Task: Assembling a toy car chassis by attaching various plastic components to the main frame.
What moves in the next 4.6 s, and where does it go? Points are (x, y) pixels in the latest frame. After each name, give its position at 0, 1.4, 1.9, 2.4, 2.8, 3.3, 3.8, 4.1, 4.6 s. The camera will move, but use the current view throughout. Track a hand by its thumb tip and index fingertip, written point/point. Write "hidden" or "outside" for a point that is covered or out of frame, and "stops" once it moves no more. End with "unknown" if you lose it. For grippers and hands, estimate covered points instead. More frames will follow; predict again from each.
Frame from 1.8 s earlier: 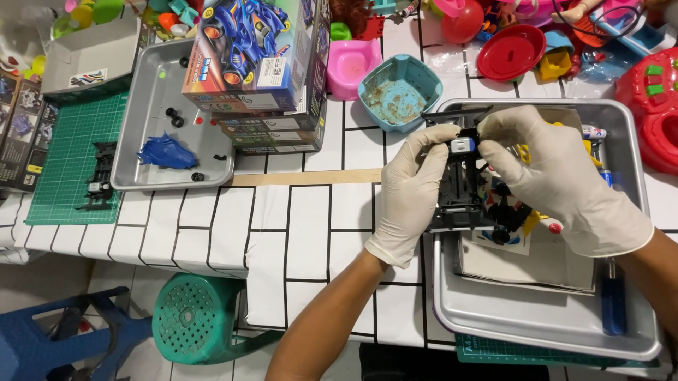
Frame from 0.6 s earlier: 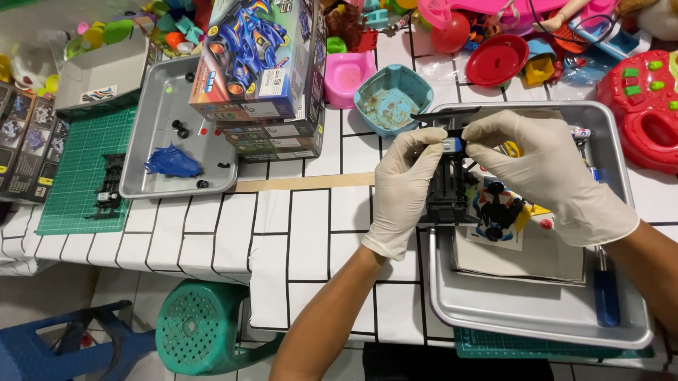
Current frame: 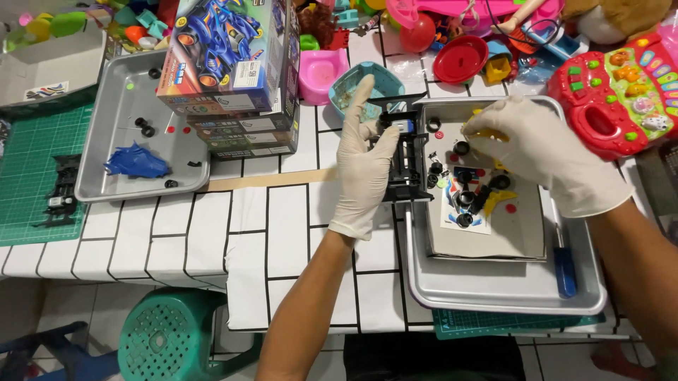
black toy car chassis: (403, 151) (395, 145) (400, 147) (419, 162) (413, 155) (409, 153) (408, 154) (407, 152) (399, 146)
yellow car body shell: (487, 129) (487, 129) (487, 129) (491, 133) (493, 144) (491, 206) stops
thin metal axle: hidden hidden hidden (457, 136) (457, 136) (457, 136) (470, 129) (478, 124) (445, 165)
small light green gear: (442, 183) (442, 183) (442, 183) (442, 183) (442, 183) (442, 183) (442, 183) (442, 183) (468, 210)
left hand: (397, 129)/(368, 81) (394, 130)/(373, 106) (396, 130)/(376, 108) (423, 143)/(407, 120) (416, 138)/(400, 114) (408, 136)/(393, 111) (406, 135)/(392, 110) (404, 134)/(389, 110) (396, 129)/(377, 108)
right hand: (474, 144)/(468, 133) (476, 166)/(439, 167) (476, 163)/(473, 148) (489, 157)/(494, 131) (505, 166)/(501, 142) (478, 147)/(474, 145) (472, 153)/(466, 139) (494, 132)/(483, 128) (458, 180)/(447, 190)

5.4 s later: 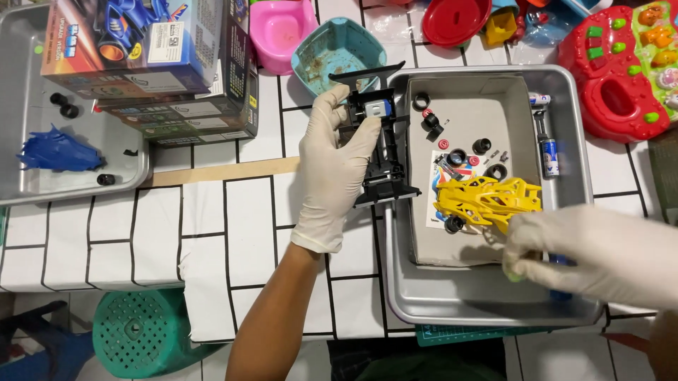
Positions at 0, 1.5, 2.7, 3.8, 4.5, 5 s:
black toy car chassis: (379, 138) (384, 131) (483, 195) (473, 198) stops
yellow car body shell: (487, 202) (462, 151) (492, 185) stops
small light green gear: (514, 274) (483, 142) (536, 69) (472, 138) (472, 135) (477, 135)
left hand: (373, 118)/(351, 89) (378, 115)/(355, 88) (483, 180)/(466, 151) (475, 142)/(469, 147) (473, 142)/(469, 145) (480, 144)/(472, 147)
right hand: (515, 272)/(516, 276) (491, 146)/(497, 126) (554, 57)/(562, 65) (514, 127)/(514, 129) (496, 146)/(487, 130) (500, 142)/(485, 129)

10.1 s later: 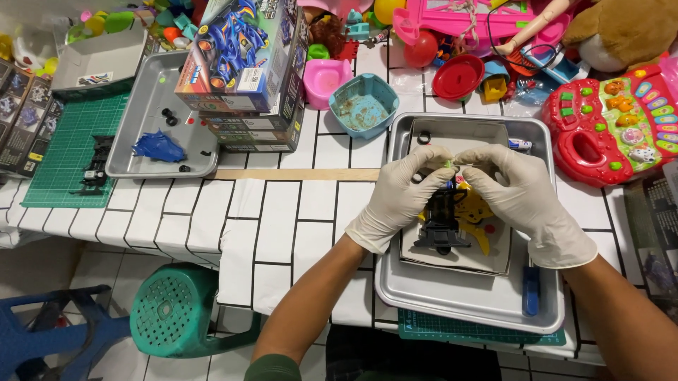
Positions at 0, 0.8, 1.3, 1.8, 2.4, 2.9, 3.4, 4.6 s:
black toy car chassis: (442, 205) (442, 205) (442, 205) (442, 205) (451, 195) (445, 191) (441, 190) (446, 182)
thin metal axle: (458, 165) (456, 162) (462, 156) (468, 151) (467, 147) (457, 153) (455, 153) (458, 149)
small light green gear: (450, 164) (447, 162) (454, 154) (459, 146) (460, 145) (445, 153) (443, 152) (439, 148)
left hand: (451, 173)/(451, 159) (449, 170)/(450, 158) (412, 150)/(417, 146) (413, 149)/(418, 140) (446, 175)/(448, 155) (442, 168)/(444, 143) (439, 164)/(438, 138) (439, 164)/(439, 134)
right hand: (466, 171)/(462, 158) (469, 167)/(466, 159) (466, 173)/(470, 169) (479, 150)/(479, 152) (480, 150)/(479, 150) (471, 160)/(467, 150) (481, 158)/(462, 153) (481, 152)/(495, 148)

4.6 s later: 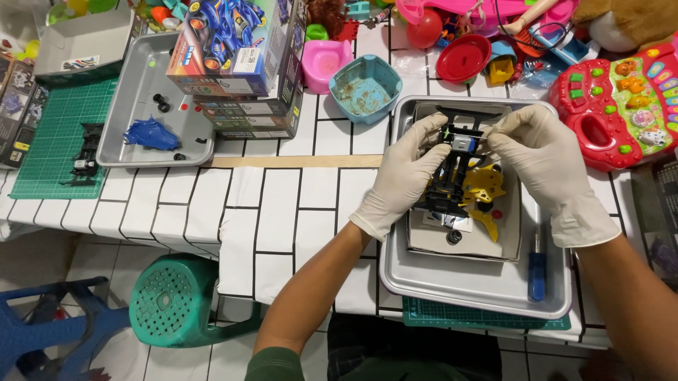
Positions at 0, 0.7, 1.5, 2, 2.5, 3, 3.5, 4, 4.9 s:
black toy car chassis: (454, 166) (455, 167) (474, 170) (476, 169) (476, 165) (474, 167) (474, 164) (460, 168) (424, 142)
thin metal axle: (466, 132) (467, 136) (467, 139) (467, 137) (467, 135) (465, 137) (468, 133) (464, 139) (431, 109)
small light green gear: (446, 131) (448, 134) (449, 141) (449, 142) (451, 140) (450, 141) (453, 138) (448, 139) (415, 109)
left hand: (446, 148)/(445, 117) (447, 149)/(448, 119) (440, 142)/(445, 141) (440, 143)/(442, 143) (441, 145)/(444, 142) (441, 145)/(441, 141) (439, 142)/(441, 145) (439, 138)/(440, 141) (417, 119)/(406, 110)
right hand: (490, 135)/(505, 131) (489, 142)/(500, 133) (487, 139)/(500, 129) (490, 137)/(486, 125) (491, 142)/(488, 121) (487, 142)/(486, 123) (490, 139)/(490, 125) (483, 148)/(490, 137) (460, 222)/(470, 217)

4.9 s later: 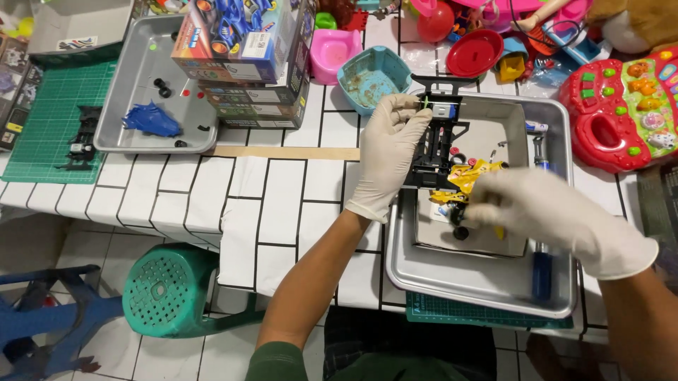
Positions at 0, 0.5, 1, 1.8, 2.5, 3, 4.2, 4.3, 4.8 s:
black toy car chassis: (436, 135) (431, 134) (466, 162) (463, 161) (461, 163) (438, 134) (455, 119) (474, 118) (489, 123)
thin metal axle: (443, 103) (439, 102) (479, 130) (476, 129) (474, 132) hidden hidden hidden hidden
small light green gear: (426, 103) (422, 102) (462, 127) (458, 126) (458, 129) (419, 109) hidden hidden hidden
black toy wheel: (461, 233) (483, 206) (506, 133) (497, 137) (495, 141) (457, 97) (427, 78) (437, 86) hidden
black toy wheel: hidden hidden (491, 203) (491, 203) (491, 203) hidden (506, 155) (538, 140) (554, 75)
left hand: (428, 113)/(416, 103) (423, 112)/(414, 98) (460, 139)/(454, 122) (459, 140)/(453, 120) (456, 141)/(454, 122) (424, 115)/(410, 97) (426, 124)/(414, 83) (429, 121)/(432, 78) (441, 122)/(453, 122)
right hand: (466, 219)/(476, 214) (485, 214)/(475, 192) (505, 145)/(506, 126) (502, 147)/(497, 127) (494, 147)/(495, 128) (494, 208)/(500, 205) (521, 137)/(495, 146) (556, 118)/(527, 130) (565, 55)/(535, 75)

